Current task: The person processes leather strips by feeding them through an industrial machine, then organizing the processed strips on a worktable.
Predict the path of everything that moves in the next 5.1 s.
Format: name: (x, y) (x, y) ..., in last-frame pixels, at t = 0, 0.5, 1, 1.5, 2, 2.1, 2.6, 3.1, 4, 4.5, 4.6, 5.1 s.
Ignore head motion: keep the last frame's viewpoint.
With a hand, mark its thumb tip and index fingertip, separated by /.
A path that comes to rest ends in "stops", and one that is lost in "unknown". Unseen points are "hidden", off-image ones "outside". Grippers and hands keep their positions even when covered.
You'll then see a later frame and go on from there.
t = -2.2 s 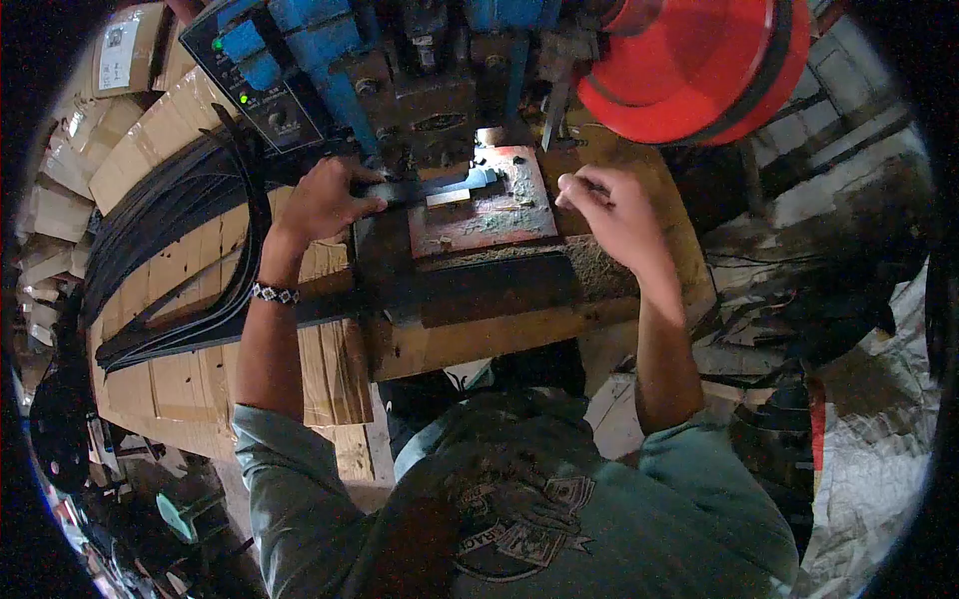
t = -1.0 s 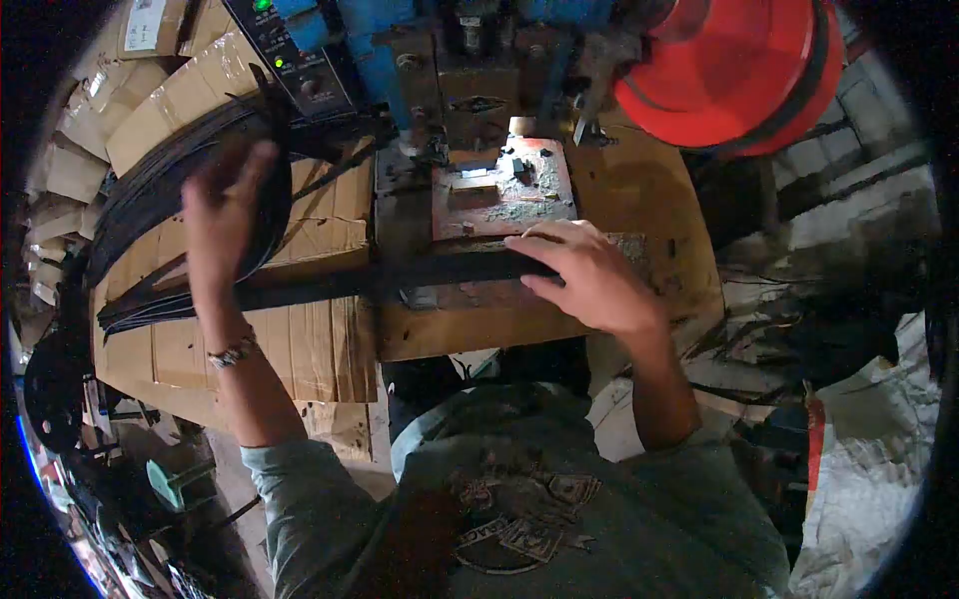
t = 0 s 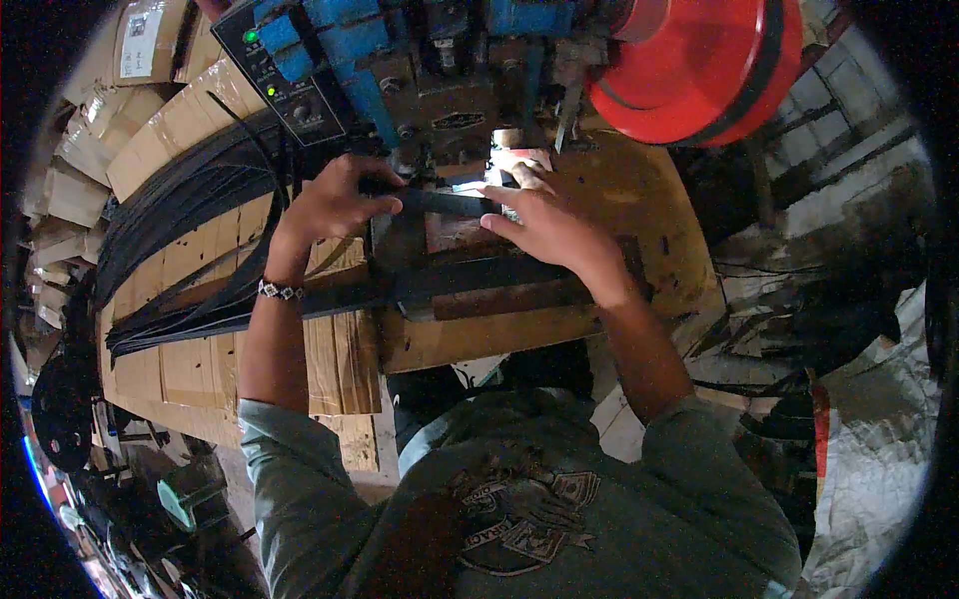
black leather strip: (411, 199) (401, 191) (409, 190) (423, 188) (425, 187) (425, 181) (178, 237) (278, 189) (278, 189) (278, 189) (278, 189) hidden
black leather strip: (375, 291) (375, 291) (375, 291) (375, 291) (375, 291) (375, 291) (375, 291) (400, 237) (413, 190) (413, 191) (414, 191) (190, 240)
black leather strip: hidden hidden hidden hidden hidden hidden hidden (374, 292) (374, 292) (374, 292) (374, 292) (345, 297)
left hand: (397, 205)/(398, 188) (385, 191)/(380, 176) (395, 200)/(393, 179) (413, 196)/(410, 182) (410, 195)/(409, 180) (409, 185)/(406, 169) (127, 188)/(150, 155) (427, 245)/(424, 202) (398, 196)/(398, 173) (399, 198)/(397, 179) (396, 198)/(394, 177) (142, 185)/(170, 159)
right hand: (486, 219)/(488, 189) (487, 220)/(480, 191) (484, 227)/(485, 191) (520, 221)/(521, 199) (574, 152)/(594, 202) (538, 208)/(559, 224) (494, 317)/(480, 271) (489, 228)/(490, 200) (507, 214)/(506, 186) (570, 128)/(582, 185) (569, 143)/(578, 207) (514, 286)/(506, 249)

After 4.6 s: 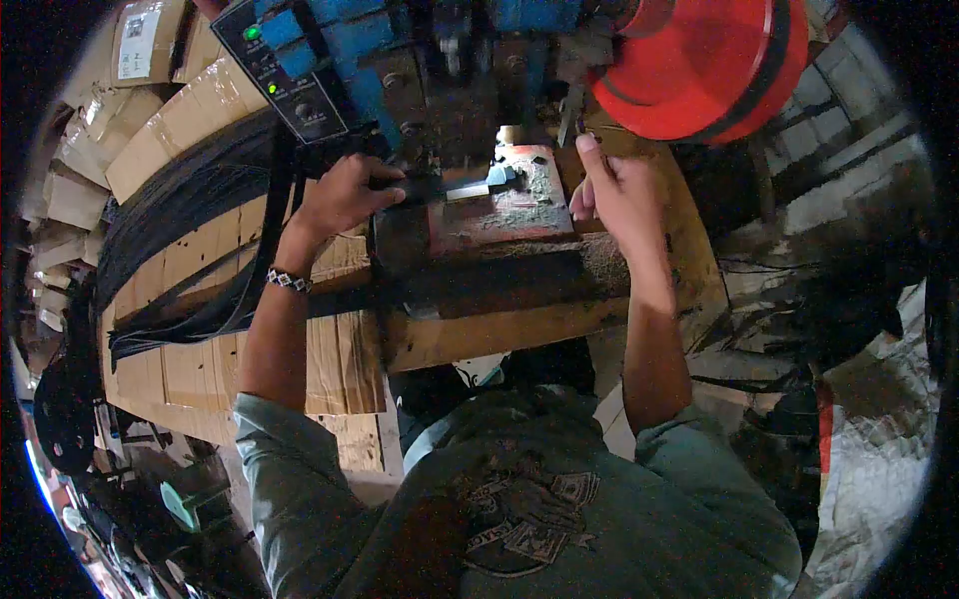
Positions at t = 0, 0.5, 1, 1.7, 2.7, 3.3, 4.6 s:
black leather strip: (417, 189) (191, 240) (278, 196) (278, 196) (278, 196) hidden hidden
black leather strip: (375, 292) (349, 297) (418, 217) (419, 186) (417, 179) hidden hidden
black leather strip: hidden hidden (378, 291) (378, 291) (378, 291) (376, 288) (407, 188)
left hand: (400, 196)/(397, 174) (142, 186)/(170, 159) (446, 228)/(445, 183) (407, 194)/(399, 174) (401, 184)/(393, 166) (284, 191)/(281, 167) (388, 203)/(389, 179)
right hand: (574, 140)/(584, 203) (519, 284)/(511, 247) (507, 216)/(506, 186) (507, 219)/(504, 181) (570, 173)/(585, 220) (534, 264)/(528, 229) (489, 217)/(488, 183)

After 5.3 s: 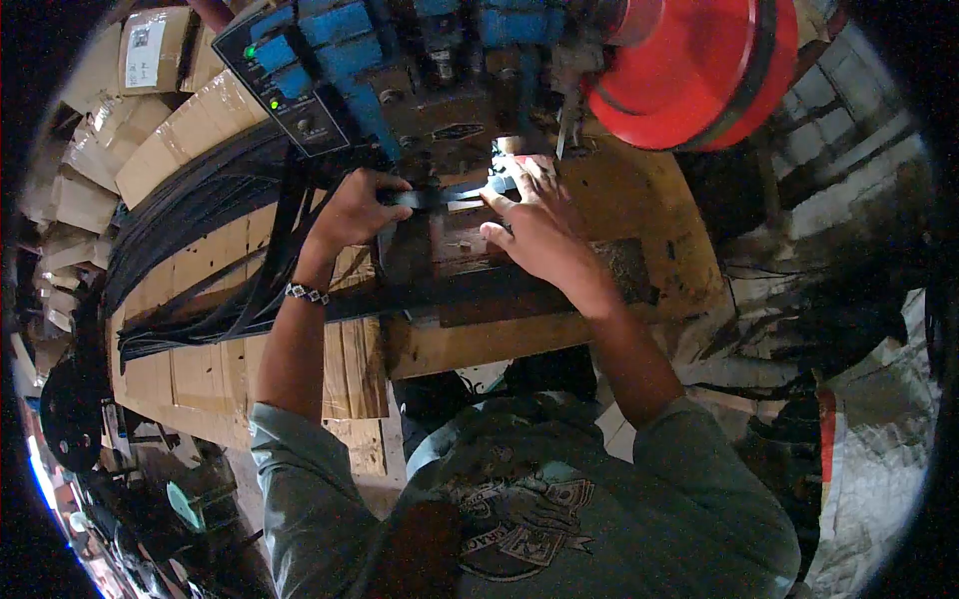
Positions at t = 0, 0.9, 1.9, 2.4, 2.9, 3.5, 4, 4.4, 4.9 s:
black leather strip: (418, 199) (421, 199) (286, 213) hidden hidden hidden hidden hidden hidden
black leather strip: (375, 301) (375, 301) (423, 288) (420, 197) (443, 195) stops
left hand: (406, 212)/(402, 190) (405, 213)/(401, 188) (433, 259)/(421, 225) (405, 210)/(402, 192) (430, 205)/(425, 184) (436, 205)/(427, 186) (428, 202)/(424, 184) stops
right hand: (490, 227)/(491, 191) (570, 159)/(581, 223) (510, 276)/(505, 241) (494, 240)/(497, 199) (510, 228)/(509, 185) (495, 227)/(507, 182) (488, 224)/(491, 191) (494, 225)/(500, 186) (473, 225)/(490, 192)

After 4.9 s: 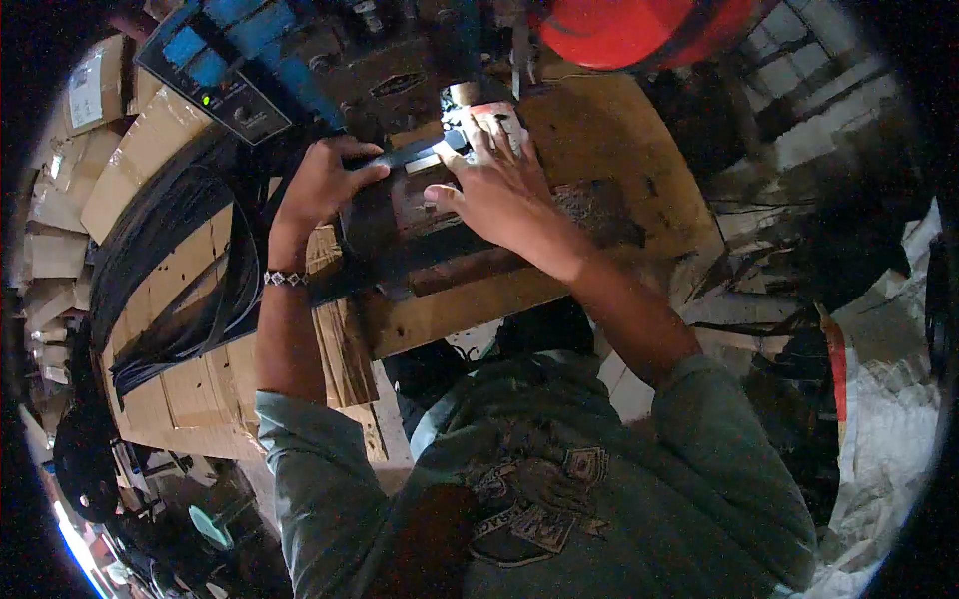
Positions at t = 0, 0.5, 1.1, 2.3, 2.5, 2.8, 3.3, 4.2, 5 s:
black leather strip: (394, 159) (396, 160) (394, 159) (353, 155) (219, 264) hidden hidden hidden hidden
black leather strip: (375, 270) (375, 270) (375, 270) (375, 270) (367, 271) (360, 260) (377, 166) stops
left hand: (383, 170)/(376, 150) (382, 173)/(376, 155) (380, 170)/(374, 152) (354, 169)/(343, 155) (176, 206)/(190, 178) (235, 211)/(230, 194) (363, 187)/(356, 168) (368, 179)/(362, 155) (370, 178)/(366, 155)
right hand: (434, 183)/(448, 147) (423, 178)/(442, 158) (412, 177)/(428, 155) (485, 227)/(484, 196) (499, 244)/(489, 207) (482, 201)/(479, 172) (459, 161)/(467, 129) (458, 186)/(463, 147) (525, 82)/(535, 144)

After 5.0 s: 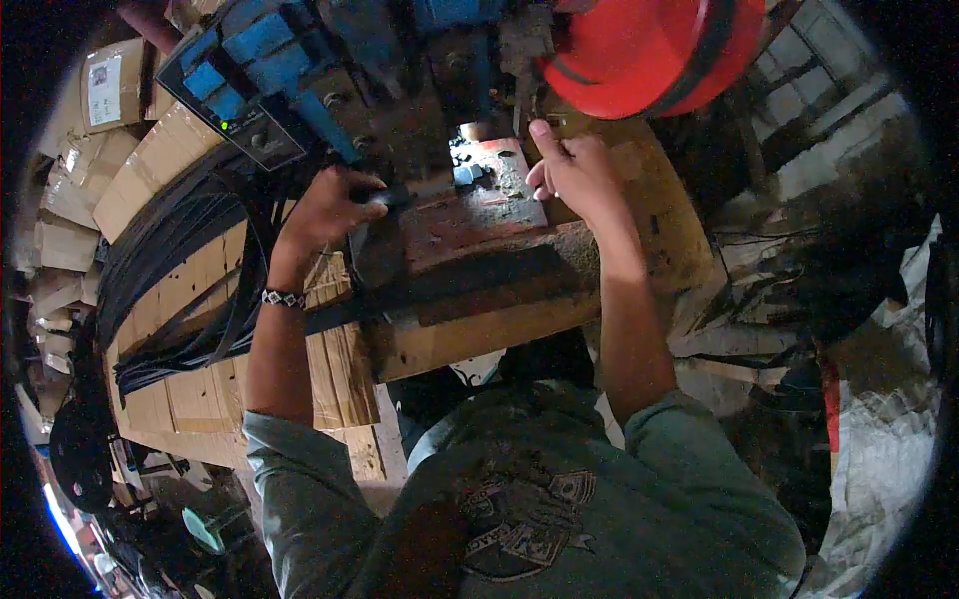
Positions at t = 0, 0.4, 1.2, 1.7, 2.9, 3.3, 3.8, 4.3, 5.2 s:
black leather strip: (394, 196) (365, 185) (262, 225) hidden hidden hidden hidden hidden hidden
black leather strip: (372, 299) (372, 299) (389, 229) (386, 196) (310, 202) (235, 242) hidden hidden hidden
black leather strip: hidden hidden (363, 305) (363, 305) (363, 305) (350, 299) (373, 201) (385, 198) (389, 196)
left hand: (380, 209)/(377, 186) (352, 202)/(351, 179) (414, 247)/(407, 208) (375, 213)/(369, 190) (284, 216)/(293, 191) (179, 238)/(183, 212) (364, 221)/(360, 201) (380, 212)/(376, 188) (378, 207)/(375, 182)
right hand: (530, 123)/(538, 184) (495, 269)/(500, 238) (490, 207)/(479, 180) (452, 221)/(450, 182) (494, 281)/(494, 252) (486, 265)/(471, 230) (473, 213)/(464, 183) (475, 214)/(469, 180) (534, 170)/(554, 217)

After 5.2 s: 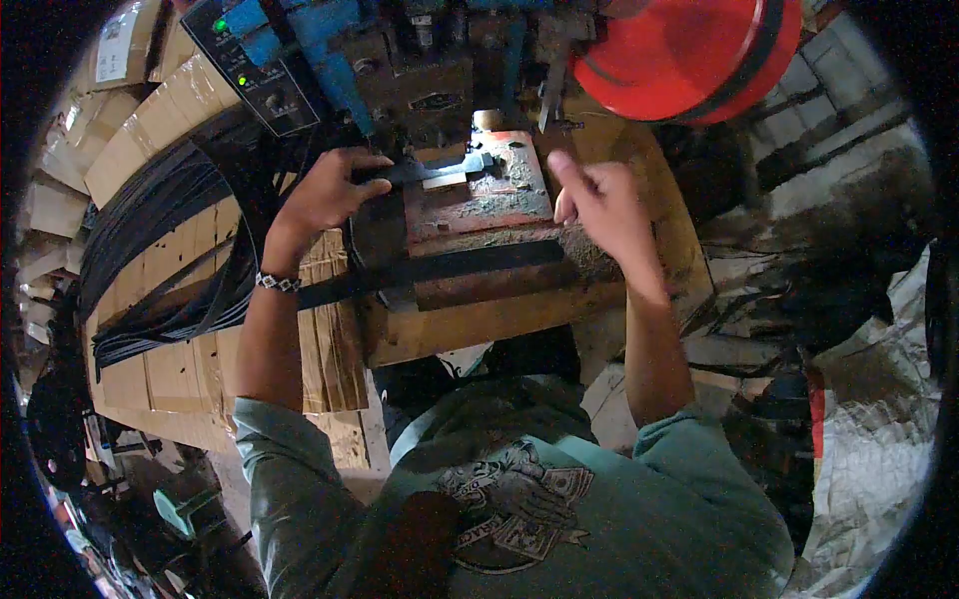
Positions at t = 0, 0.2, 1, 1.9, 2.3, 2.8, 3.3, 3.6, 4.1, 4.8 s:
black leather strip: (400, 174) (392, 170) (241, 199) (241, 199) (241, 199) (241, 199) (241, 199) (241, 199) hidden hidden
black leather strip: (372, 279) (372, 279) (412, 236) (403, 173) (409, 173) (411, 174) (411, 175) (411, 175) (337, 165) (231, 246)
left hand: (387, 185)/(387, 159) (379, 185)/(380, 161) (428, 243)/(418, 199) (386, 184)/(382, 165) (395, 182)/(389, 164) (396, 184)/(391, 162) (396, 183)/(391, 165) (396, 185)/(390, 167) (320, 176)/(325, 156) (404, 290)/(336, 263)
right hand: (553, 162)/(566, 210) (525, 237)/(530, 222) (523, 210)/(515, 186) (480, 196)/(480, 159) (467, 208)/(471, 167) (459, 204)/(473, 167) (509, 194)/(519, 178) (558, 112)/(566, 168) (548, 188)/(550, 233) (535, 197)/(547, 237)

